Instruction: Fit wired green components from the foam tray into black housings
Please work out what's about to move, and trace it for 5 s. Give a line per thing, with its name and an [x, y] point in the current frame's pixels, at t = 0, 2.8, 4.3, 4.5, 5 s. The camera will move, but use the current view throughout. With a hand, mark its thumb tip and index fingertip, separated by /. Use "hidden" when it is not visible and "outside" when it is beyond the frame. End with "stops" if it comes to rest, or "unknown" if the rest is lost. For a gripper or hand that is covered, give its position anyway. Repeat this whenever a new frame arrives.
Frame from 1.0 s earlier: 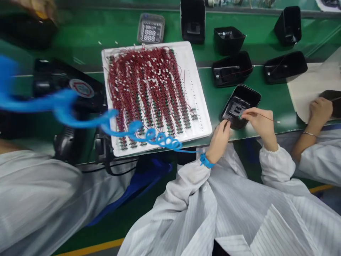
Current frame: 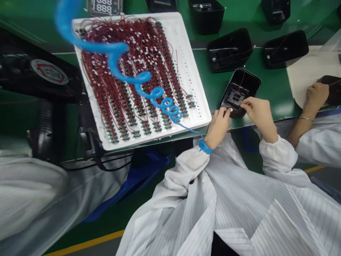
black housing: [240, 92] [272, 74] stops
black housing: [207, 14] hidden outside [258, 0] [238, 102]
left hand: [226, 118]/[230, 109] [159, 105]/[146, 90] [139, 112]/[147, 109] [133, 111]/[143, 111] [139, 131]/[149, 140]
right hand: [240, 105]/[240, 107] [243, 79]/[242, 81] outside [267, 35]/[261, 34] [247, 109]/[243, 107]

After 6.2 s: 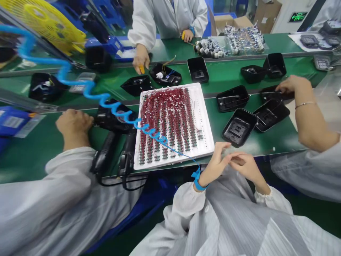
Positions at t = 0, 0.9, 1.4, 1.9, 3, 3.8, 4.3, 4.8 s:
black housing: [240, 127] [240, 127] [240, 122] [244, 123] [252, 119] [257, 113] stops
black housing: [198, 70] [198, 70] [198, 70] [198, 70] [198, 70] [157, 69] [141, 69] [216, 74]
green component with red wire: [226, 154] [234, 142] [232, 138] [234, 134] [239, 127] [246, 115] stops
left hand: [231, 154]/[232, 146] [235, 146]/[235, 148] [227, 150]/[233, 141] [230, 146]/[234, 137] [234, 140]/[239, 129] unknown
right hand: [227, 161]/[226, 160] [236, 142]/[232, 143] [235, 137]/[232, 142] [235, 134]/[233, 135] [247, 135]/[249, 133] [241, 142]/[242, 145] [241, 143]/[241, 147] [257, 138]/[253, 129]

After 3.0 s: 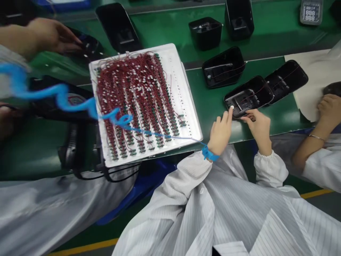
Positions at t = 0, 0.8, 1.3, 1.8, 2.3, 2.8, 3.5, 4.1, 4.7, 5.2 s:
black housing: [248, 96] [254, 88] stops
black housing: [117, 27] [91, 22] [80, 20] [188, 18] [236, 119] stops
green component with red wire: [232, 107] [241, 91] stops
right hand: [241, 116]/[244, 114] [234, 125]/[235, 127] [234, 126]/[234, 130] [252, 122]/[248, 110] [256, 123]/[253, 110] [241, 93]/[238, 89] unknown

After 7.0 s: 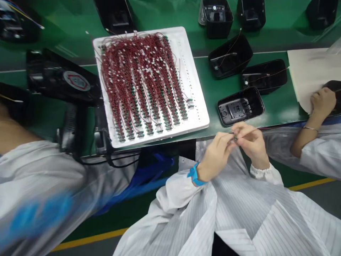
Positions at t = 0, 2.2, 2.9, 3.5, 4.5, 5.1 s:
black housing: [240, 107] [240, 107] [245, 103] [241, 105] [255, 100] [285, 64]
black housing: [115, 14] hidden [136, 87] stops
green component with red wire: [234, 138] [229, 113] [227, 113] [225, 113] [236, 105] [268, 69]
right hand: [238, 141]/[238, 140] [230, 111]/[231, 110] [231, 108]/[228, 110] [249, 113]/[251, 117] [274, 106]/[266, 102] [297, 67]/[298, 63]

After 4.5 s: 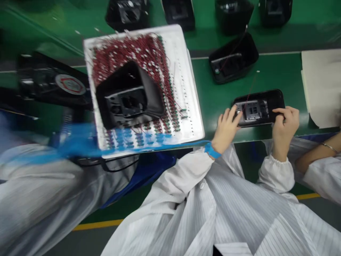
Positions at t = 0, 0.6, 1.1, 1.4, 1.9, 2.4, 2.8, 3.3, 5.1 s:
black housing: [259, 108] [298, 68] [300, 64] stops
black housing: [129, 96] [129, 95] [251, 119] [251, 109] [244, 108] [244, 108] [244, 108] [244, 108] [243, 104]
green component with red wire: [238, 112] [277, 72] [279, 67] [279, 67] [279, 67] [279, 67] [279, 67] [279, 67] hidden
green component with red wire: hidden hidden hidden hidden hidden hidden [222, 139] [229, 134] hidden
left hand: [235, 126]/[240, 113] [149, 121]/[144, 107] [243, 140]/[250, 136] [182, 113]/[189, 109] [174, 98]/[180, 106] [224, 158]/[226, 158] [224, 141]/[223, 141] [233, 137]/[224, 144] unknown
right hand: [280, 117]/[271, 111] [313, 73]/[314, 68] [273, 119]/[284, 99] [267, 109]/[276, 96] [266, 114]/[271, 104] [223, 145]/[220, 148] [222, 141]/[223, 143] [232, 134]/[230, 135] [231, 103]/[228, 111]

